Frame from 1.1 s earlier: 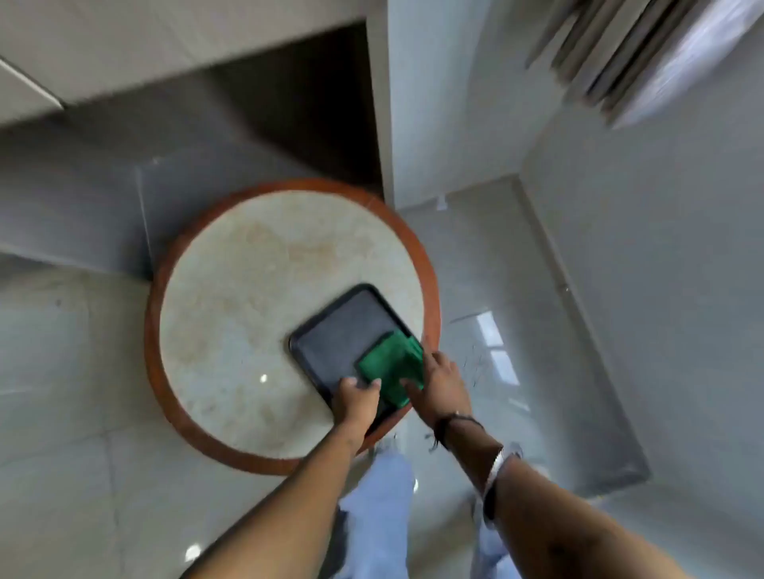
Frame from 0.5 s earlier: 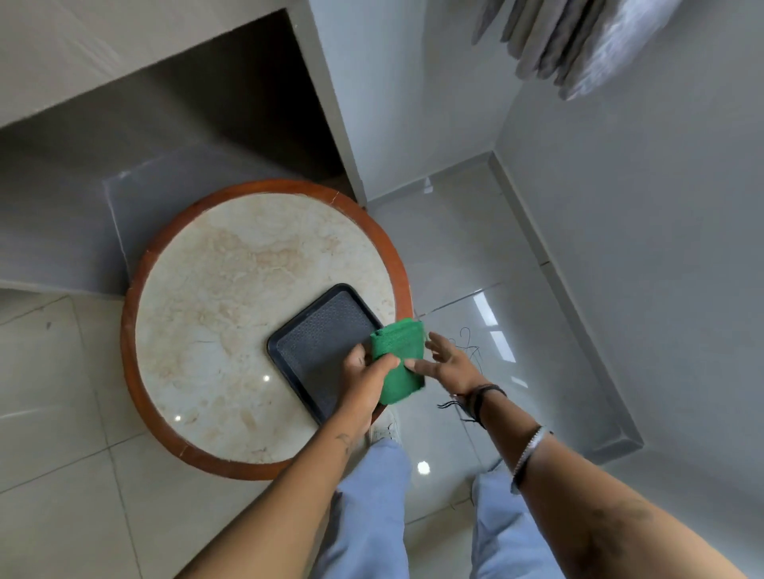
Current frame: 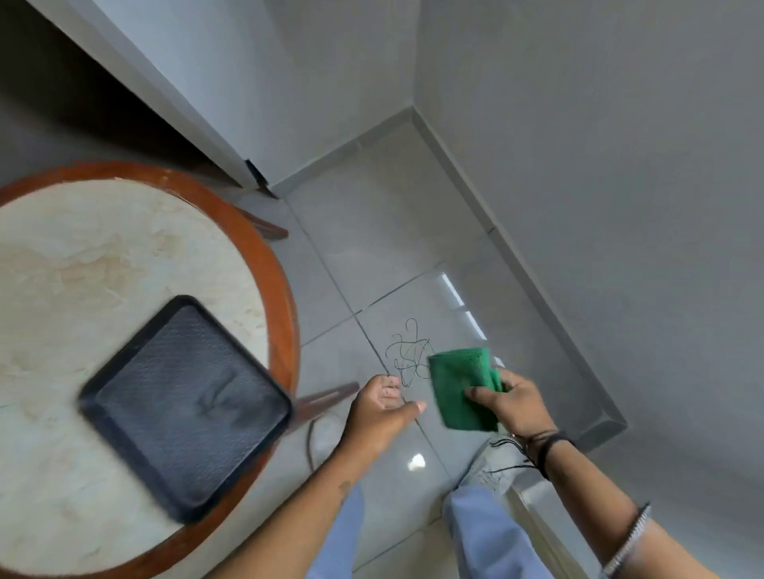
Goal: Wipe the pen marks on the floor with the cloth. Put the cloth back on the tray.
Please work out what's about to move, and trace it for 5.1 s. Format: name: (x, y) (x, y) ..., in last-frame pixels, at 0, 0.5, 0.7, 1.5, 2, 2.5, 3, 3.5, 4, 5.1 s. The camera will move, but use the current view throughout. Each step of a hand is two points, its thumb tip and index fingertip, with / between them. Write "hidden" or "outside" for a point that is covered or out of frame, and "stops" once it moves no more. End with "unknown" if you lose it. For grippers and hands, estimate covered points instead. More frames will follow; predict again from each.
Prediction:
green folded cloth: (463, 389) (432, 370) (421, 380) (447, 313) (414, 393) (408, 389) (380, 324) (409, 323) (438, 388) (237, 412)
left hand: (419, 404)/(400, 383) (391, 401)/(368, 349) (391, 405)/(368, 350) (392, 403)/(367, 349) (393, 402)/(366, 349) (395, 399)/(363, 348) (395, 399)/(365, 348) (393, 401)/(364, 350) (379, 374)/(376, 351) (231, 441)/(228, 437)
right hand: (475, 393)/(470, 382) (410, 403)/(427, 375) (418, 418)/(421, 384) (424, 334)/(446, 316) (424, 411)/(421, 390) (417, 418)/(416, 398) (382, 348)/(382, 328) (404, 348)/(408, 327) (445, 421)/(441, 397) (267, 438)/(267, 399)

